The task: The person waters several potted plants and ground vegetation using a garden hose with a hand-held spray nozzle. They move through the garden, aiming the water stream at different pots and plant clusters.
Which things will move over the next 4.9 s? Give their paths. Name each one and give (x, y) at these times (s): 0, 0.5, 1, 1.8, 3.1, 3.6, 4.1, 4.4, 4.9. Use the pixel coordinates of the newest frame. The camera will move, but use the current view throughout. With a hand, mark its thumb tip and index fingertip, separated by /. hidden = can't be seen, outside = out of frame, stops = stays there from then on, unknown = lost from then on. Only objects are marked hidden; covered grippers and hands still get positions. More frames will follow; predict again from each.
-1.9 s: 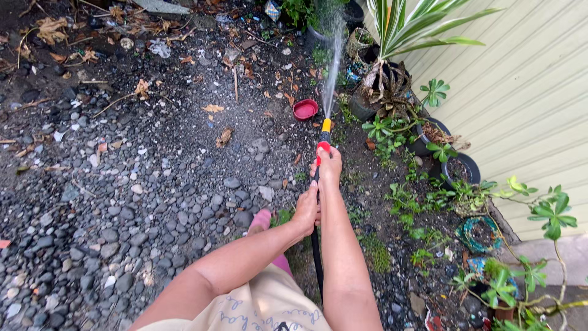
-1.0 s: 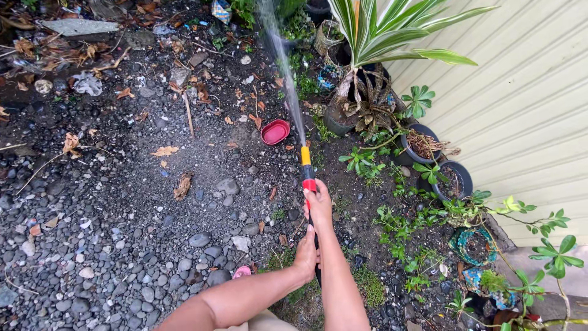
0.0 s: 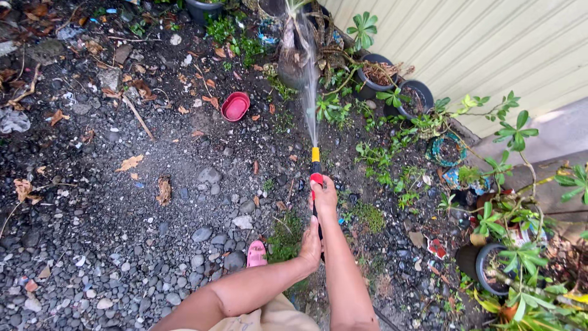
black garden hose with red and yellow spray nozzle: (316, 179) (312, 204) (314, 211) (364, 243) (323, 235) (338, 236) (356, 248) (354, 255) (340, 261)
left hand: (313, 217)/(325, 231) (310, 245)/(321, 262) (310, 251)/(321, 267) (347, 282)/(353, 302) (320, 284)/(333, 298) (336, 284)/(347, 299) (356, 296)/(367, 313) (354, 301)/(366, 317) (347, 304)/(359, 322)
right hand: (312, 181)/(317, 177) (309, 209)/(316, 202) (310, 215)/(317, 207) (357, 243)/(365, 240) (317, 244)/(324, 227) (333, 241)/(342, 228) (352, 251)/(355, 241) (350, 255)/(353, 248) (336, 264)/(340, 254)

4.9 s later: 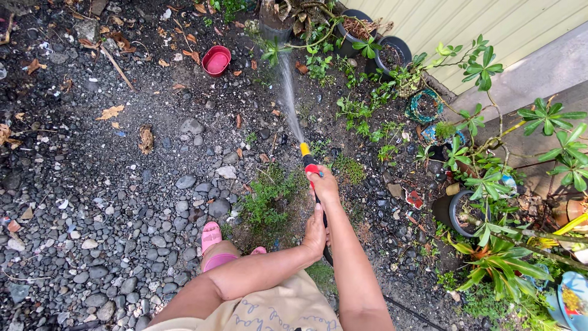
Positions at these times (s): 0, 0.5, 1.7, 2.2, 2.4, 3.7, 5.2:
black garden hose with red and yellow spray nozzle: (311, 170) (304, 158) (353, 201) (357, 218) (347, 216) (375, 261) (386, 286)
left hand: (317, 205)/(328, 222) (308, 196)/(320, 211) (330, 230)/(328, 251) (328, 241)/(325, 262) (321, 242)/(317, 263) (338, 274)/(326, 289) (345, 297)/(335, 312)
right hand: (308, 174)/(313, 168) (300, 162)/(304, 154) (346, 201)/(356, 202) (350, 218)/(358, 221) (342, 217)/(351, 218) (369, 258)/(378, 263) (382, 284)/(387, 288)

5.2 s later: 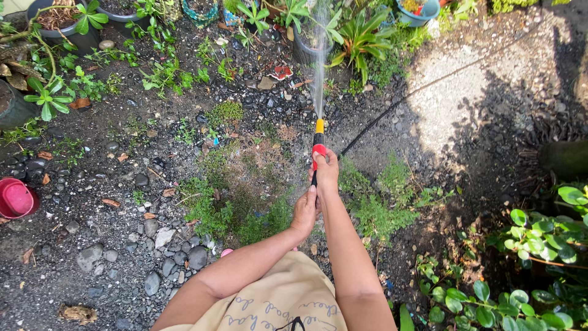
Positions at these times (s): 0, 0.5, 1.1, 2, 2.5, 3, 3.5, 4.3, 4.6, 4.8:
black garden hose with red and yellow spray nozzle: (319, 151) (324, 158) (336, 191) (335, 330) outside outside outside outside (379, 329) (388, 322)
left hand: (311, 188)/(318, 203) (316, 191)/(321, 207) (314, 219)/(310, 237) (308, 320)/(293, 312) outside/(293, 325) (300, 327)/(285, 318) (313, 326)/(303, 320) outside/(308, 325) (328, 319)/(319, 318) (333, 314)/(322, 314)
right hand: (316, 154)/(322, 150) (320, 160)/(327, 159) (331, 193)/(338, 194) (335, 325)/(331, 324) outside outside outside outside (372, 323)/outside (380, 314)/(398, 330)

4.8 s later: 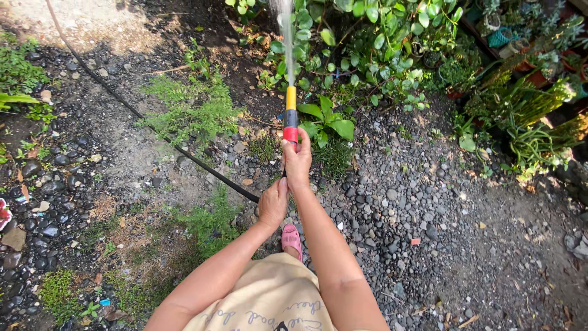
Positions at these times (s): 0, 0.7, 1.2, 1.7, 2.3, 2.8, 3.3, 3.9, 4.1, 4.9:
black garden hose with red and yellow spray nozzle: (290, 134) (288, 106) (320, 102) (357, 89) (384, 123) (387, 110) (366, 96) (389, 105) (427, 107) (411, 119)
left hand: (284, 180)/(286, 188) (276, 159)/(283, 169) (301, 152)/(300, 162) (347, 140)/(341, 150) (379, 159)/(369, 166) (379, 152)/(372, 149) (285, 144)/(284, 140) (337, 93)/(332, 102) (413, 107)/(411, 111) (362, 172)/(351, 176)
right hand: (283, 141)/(297, 128) (280, 113)/(294, 100) (313, 109)/(324, 99) (355, 93)/(361, 82) (382, 123)/(382, 119) (387, 112)/(383, 114) (379, 93)/(368, 97) (391, 108)/(386, 109) (422, 110)/(419, 110) (418, 118)/(414, 115)

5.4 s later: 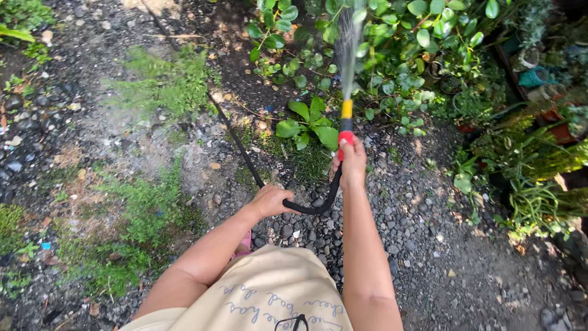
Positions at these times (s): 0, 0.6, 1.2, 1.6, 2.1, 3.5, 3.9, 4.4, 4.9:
black garden hose with red and yellow spray nozzle: (346, 139) (343, 166) (359, 182) (362, 187) (350, 194) (393, 120) (436, 82) (478, 52) (491, 41)
left hand: (297, 213)/(285, 203) (306, 230)/(305, 223) (325, 236)/(316, 230) (335, 236)/(323, 229) (342, 239)/(327, 237) (379, 177)/(370, 178) (411, 141)/(399, 147) (453, 119)/(439, 122) (463, 108)/(447, 113)
right hand: (344, 143)/(347, 138) (342, 163)/(340, 164) (356, 182)/(354, 184) (359, 188)/(358, 190) (346, 194)/(345, 194) (392, 124)/(395, 114) (438, 88)/(438, 80) (486, 61)/(484, 48) (497, 41)/(490, 33)

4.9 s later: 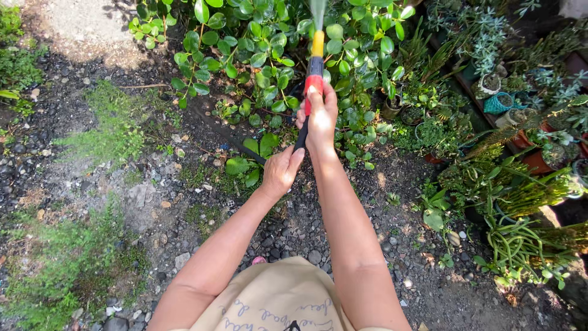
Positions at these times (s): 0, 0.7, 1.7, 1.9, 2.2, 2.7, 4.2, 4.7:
black garden hose with red and yellow spray nozzle: (314, 85) (327, 85) (306, 141) (296, 140) (295, 149) (319, 189) (374, 154) (373, 151)
left hand: (301, 151)/(299, 156) (304, 153)/(298, 154) (290, 193)/(285, 195) (288, 195)/(283, 198) (284, 200)/(278, 204) (293, 219)/(283, 224) (344, 189)/(333, 188) (342, 186)/(329, 187)
right hand: (313, 84)/(316, 77) (323, 92)/(330, 79) (305, 145)/(308, 139) (294, 146)/(299, 136) (293, 153)/(297, 147) (318, 187)/(318, 188) (371, 154)/(373, 153) (372, 151)/(373, 151)

